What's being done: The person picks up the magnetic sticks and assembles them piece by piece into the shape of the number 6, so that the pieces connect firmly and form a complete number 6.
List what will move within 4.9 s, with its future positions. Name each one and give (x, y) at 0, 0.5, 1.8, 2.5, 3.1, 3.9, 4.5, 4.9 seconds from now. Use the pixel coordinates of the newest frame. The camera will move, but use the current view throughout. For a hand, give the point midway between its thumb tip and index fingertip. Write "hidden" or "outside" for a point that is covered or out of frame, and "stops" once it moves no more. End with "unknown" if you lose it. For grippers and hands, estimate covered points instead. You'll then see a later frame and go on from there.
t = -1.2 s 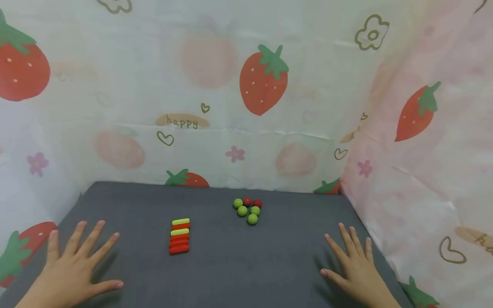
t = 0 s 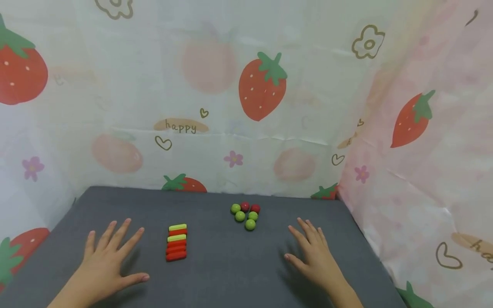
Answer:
red magnetic stick: (176, 256) (176, 256) (176, 256) (177, 256) (177, 258) (177, 259) (201, 255) (218, 251)
green magnetic ball: (250, 225) (250, 225) (250, 225) (251, 225) (251, 226) (251, 242) (248, 250) (246, 252)
left hand: (152, 243) (164, 243) (173, 248) (175, 251) (175, 252) (177, 253) (198, 249) (215, 244)
right hand: (281, 235) (271, 229) (251, 218) (247, 218) (248, 221) (248, 235) (245, 242) (244, 244)

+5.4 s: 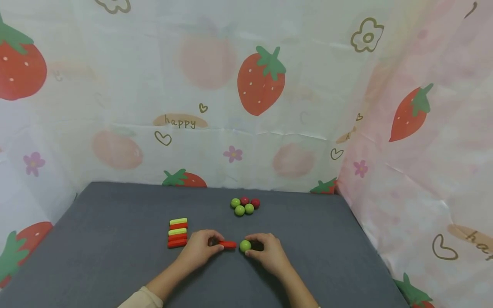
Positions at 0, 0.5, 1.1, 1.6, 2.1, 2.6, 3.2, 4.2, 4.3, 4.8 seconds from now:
red magnetic stick: (227, 246) (230, 246) (236, 248) (241, 248) stops
green magnetic ball: (245, 246) (245, 246) (250, 248) (254, 249) stops
green magnetic ball: (240, 210) (240, 210) (240, 210) (240, 210) (240, 210) (240, 210) (240, 212) (224, 221) (224, 226) (220, 246)
left hand: (223, 238) (226, 239) (231, 240) (236, 241) (234, 228) (237, 206) (240, 206) (225, 217) (224, 221) (220, 240)

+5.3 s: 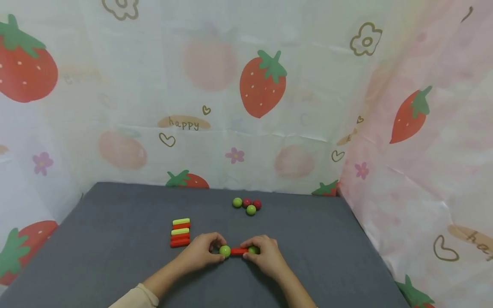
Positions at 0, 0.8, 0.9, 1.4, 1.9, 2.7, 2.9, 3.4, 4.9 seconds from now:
red magnetic stick: (180, 243) (180, 243) (180, 243) (180, 243) (180, 243) (181, 244) (181, 244) (185, 247) (212, 256)
left hand: (224, 244) (219, 242) (217, 241) (192, 236) (179, 235) (180, 240) (181, 240) (184, 243) (210, 252)

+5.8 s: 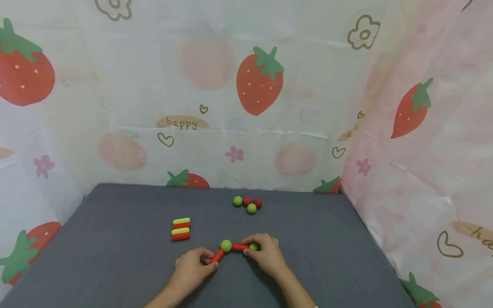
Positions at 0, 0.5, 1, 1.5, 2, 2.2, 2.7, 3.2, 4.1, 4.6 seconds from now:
right hand: (240, 240) (240, 239) (240, 239) (241, 239) (242, 236) (247, 225) (258, 199) (254, 195) stops

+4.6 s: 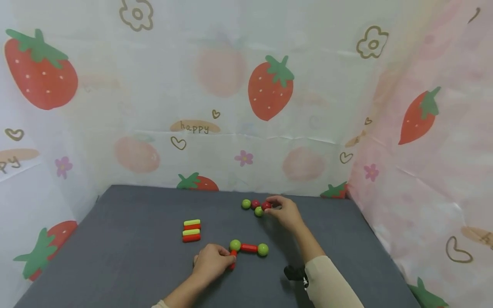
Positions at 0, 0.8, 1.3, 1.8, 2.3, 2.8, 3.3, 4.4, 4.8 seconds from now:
red magnetic stick: (249, 248) (247, 242) (250, 236) stops
green magnetic ball: (263, 250) (263, 241) (263, 236) stops
green magnetic ball: (235, 246) (236, 240) (236, 235) stops
red magnetic stick: (233, 258) (234, 254) (236, 248) stops
red magnetic ball: (267, 206) (256, 237) (249, 256) (240, 264) (238, 259) stops
left hand: (233, 253) (233, 246) (234, 241) (235, 240) (235, 240) (234, 239) (234, 240) (195, 227) (193, 232)
right hand: (262, 201) (252, 230) (246, 247) (238, 253) stops

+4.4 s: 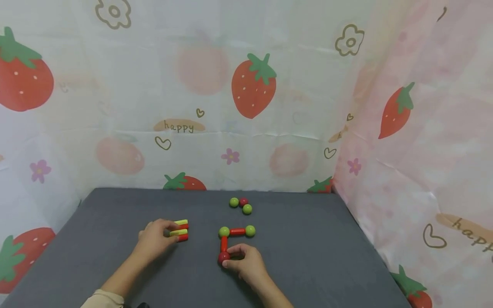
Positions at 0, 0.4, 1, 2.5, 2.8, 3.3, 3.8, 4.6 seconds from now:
red magnetic stick: (237, 232) (237, 232) (237, 232) (237, 232) (237, 232) (234, 229) (229, 228) (227, 227)
green magnetic ball: (250, 231) (250, 231) (250, 231) (250, 231) (250, 231) (247, 228) (242, 228) (241, 227)
green magnetic ball: (224, 232) (224, 232) (224, 232) (224, 232) (224, 231) (221, 227) (216, 228) (216, 226)
red magnetic stick: (224, 244) (224, 244) (224, 244) (224, 244) (223, 243) (220, 239) (214, 239) (214, 238)
red magnetic ball: (223, 258) (223, 258) (223, 258) (222, 258) (222, 257) (219, 252) (213, 252) (213, 251)
red magnetic stick: (181, 238) (180, 238) (179, 241) (193, 255) (198, 260) (203, 264) (205, 263) (208, 263)
left hand: (182, 227) (180, 233) (180, 236) (194, 251) (198, 257) (202, 259) (203, 260) (209, 261)
right hand: (224, 251) (223, 251) (223, 251) (222, 250) (222, 248) (218, 244) (214, 244) (213, 243)

